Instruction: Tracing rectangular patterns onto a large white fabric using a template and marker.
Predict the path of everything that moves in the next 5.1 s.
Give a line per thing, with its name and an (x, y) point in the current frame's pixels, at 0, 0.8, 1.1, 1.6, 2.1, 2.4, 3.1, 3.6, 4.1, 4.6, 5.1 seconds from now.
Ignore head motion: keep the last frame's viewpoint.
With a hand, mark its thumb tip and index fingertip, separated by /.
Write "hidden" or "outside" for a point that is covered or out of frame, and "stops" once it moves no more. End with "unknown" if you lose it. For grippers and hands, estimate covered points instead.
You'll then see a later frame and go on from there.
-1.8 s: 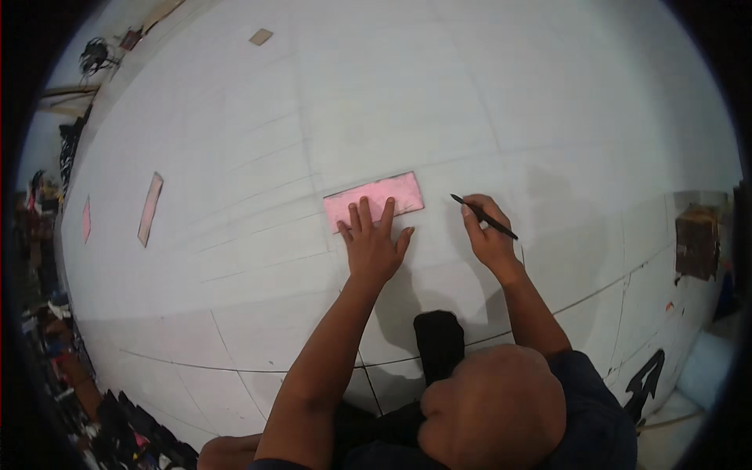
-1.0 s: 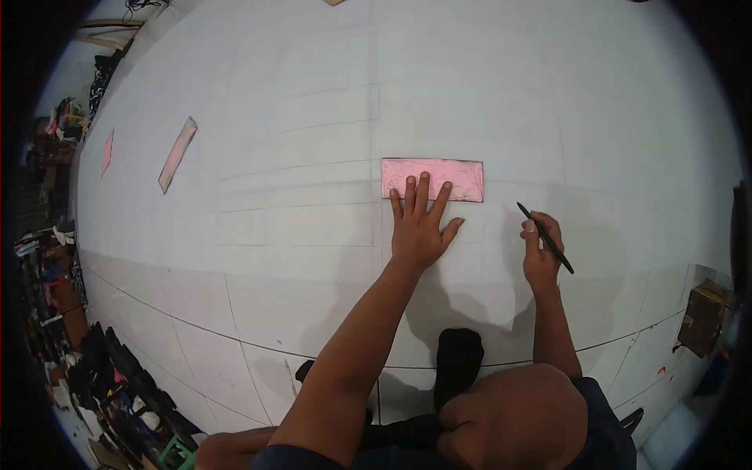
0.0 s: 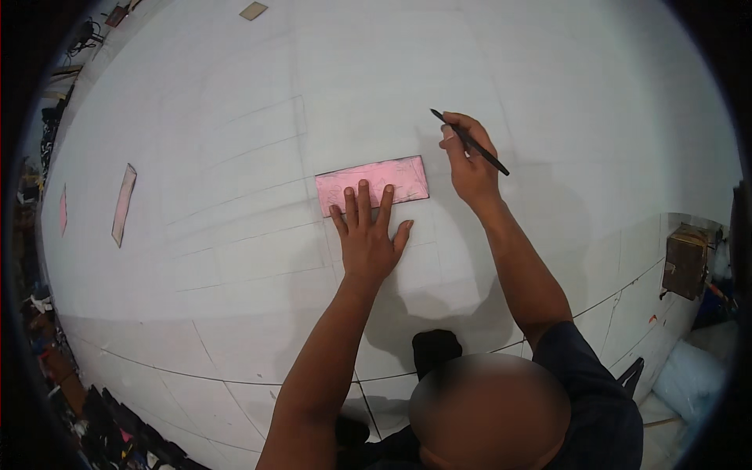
pink rectangular template: (371, 186) (374, 186) (372, 187) (370, 187) (369, 185) (364, 149) (365, 146) (367, 148) (371, 151) (369, 148) (364, 151)
black marker pen: (470, 142) (345, 164) (436, 152) (446, 157) (467, 219) (483, 219) (494, 193) (448, 123) (346, 125) (439, 113) (443, 125)
left hand: (407, 219)/(389, 183) (408, 222)/(389, 192) (406, 219)/(388, 181) (403, 219)/(397, 178) (403, 220)/(395, 179) (390, 177)/(379, 143) (393, 171)/(380, 141) (399, 173)/(384, 142) (403, 181)/(381, 154) (400, 176)/(388, 144) (393, 179)/(384, 147)
right hand: (443, 128)/(442, 115) (336, 170)/(335, 163) (419, 154)/(419, 151) (431, 156)/(430, 150) (450, 210)/(450, 201) (463, 208)/(464, 197) (471, 181)/(471, 172) (422, 115)/(421, 106) (329, 129)/(329, 129) (417, 116)/(419, 117) (427, 122)/(428, 119)

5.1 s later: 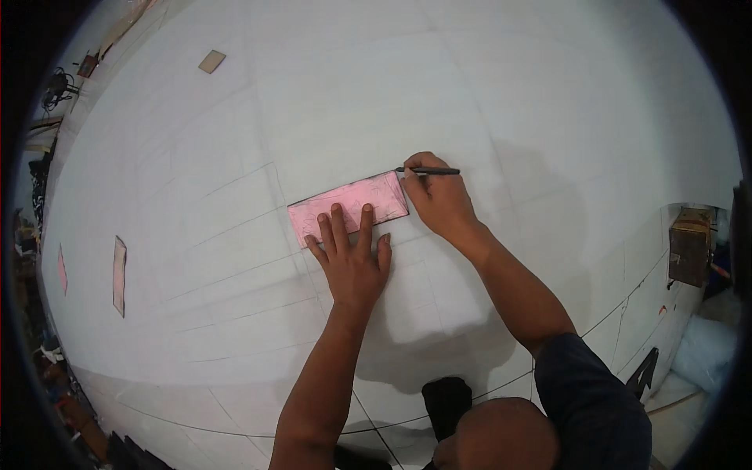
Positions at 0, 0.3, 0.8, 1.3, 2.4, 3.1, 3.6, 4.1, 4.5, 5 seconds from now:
pink rectangular template: (348, 209) (347, 207) (332, 166) hidden hidden (350, 209) (353, 209) (351, 208) (351, 210) (336, 229)
black marker pen: (428, 170) (428, 238) (478, 245) (484, 231) (492, 241) (472, 218) (318, 183) (405, 163) (374, 186) (482, 281)
left hand: (382, 235)/(367, 203) (382, 234)/(367, 202) (366, 189)/(348, 158) unknown
right hand: (410, 170)/(410, 165) (417, 216)/(416, 210) (455, 235)/(455, 225) (464, 215)/(461, 204) (472, 229)/(469, 220) (449, 207)/(444, 194) (303, 192)/(305, 189) (386, 169)/(386, 164) (378, 184)/(384, 177) (463, 275)/(460, 263)

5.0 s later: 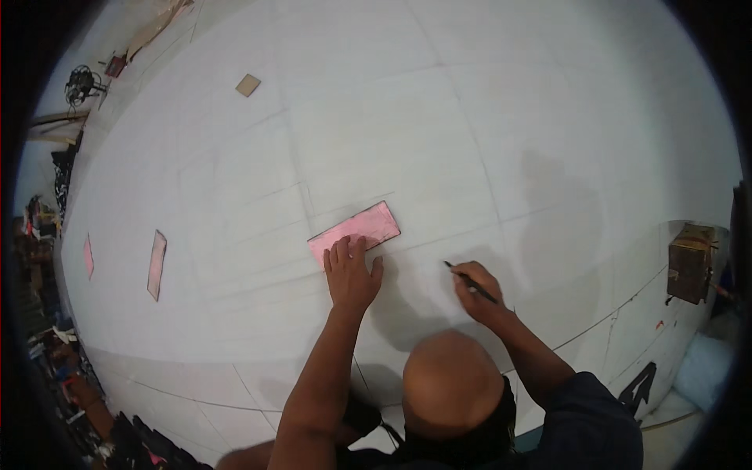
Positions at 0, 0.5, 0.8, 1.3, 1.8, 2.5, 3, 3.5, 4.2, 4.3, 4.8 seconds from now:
pink rectangular template: (355, 233) (366, 232) (366, 232) (365, 236) (360, 230) (361, 228) (363, 227) (351, 218) stops
black marker pen: (471, 282) (618, 296) (668, 341) (561, 285) (468, 191) (423, 214) (441, 241) (414, 315) (409, 285) (410, 283) (429, 194)
left hand: (377, 256)/(362, 235) (427, 294)/(416, 280) (449, 298)/(443, 287) (387, 267)/(380, 248) (394, 231)/(383, 210) (392, 230)/(383, 208) (396, 229)/(385, 207) (371, 221)/(363, 198) (370, 223)/(362, 200) (369, 222)/(361, 199) (372, 235)/(360, 207)
right hand: (456, 276)/(454, 266) (612, 276)/(613, 259) (670, 314)/(672, 291) (551, 268)/(553, 253) (453, 181)/(449, 170) (412, 207)/(408, 195) (428, 235)/(423, 225) (421, 322)/(412, 318) (408, 287)/(401, 278) (410, 280)/(401, 271) (405, 193)/(418, 183)

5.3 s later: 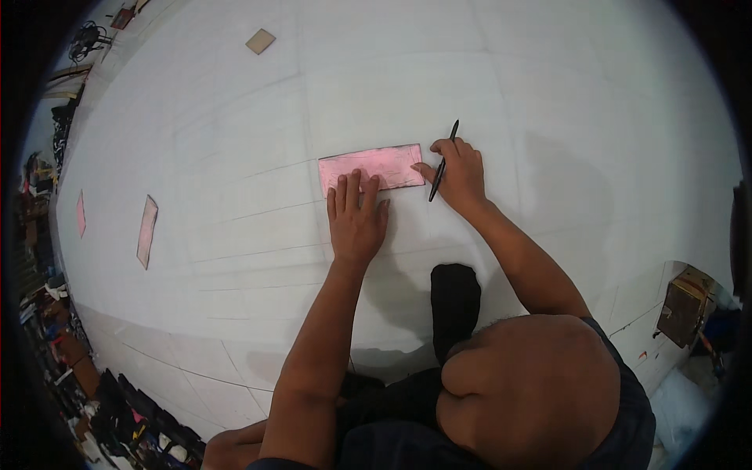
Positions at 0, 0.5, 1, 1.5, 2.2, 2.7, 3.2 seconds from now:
black marker pen: (443, 161) (448, 164) (448, 163) (447, 161) (351, 153) (373, 152) (449, 145)
left hand: (383, 200)/(374, 169) (391, 202)/(378, 173) (390, 203)/(375, 174) (401, 208)/(396, 173) (408, 212)/(395, 181) (408, 212)/(395, 179) (406, 213)/(396, 174)
right hand: (417, 163)/(435, 147) (421, 164)/(439, 149) (419, 164)/(438, 148) (417, 163)/(437, 146) (331, 157)/(328, 152) (359, 154)/(358, 147) (429, 145)/(429, 139)

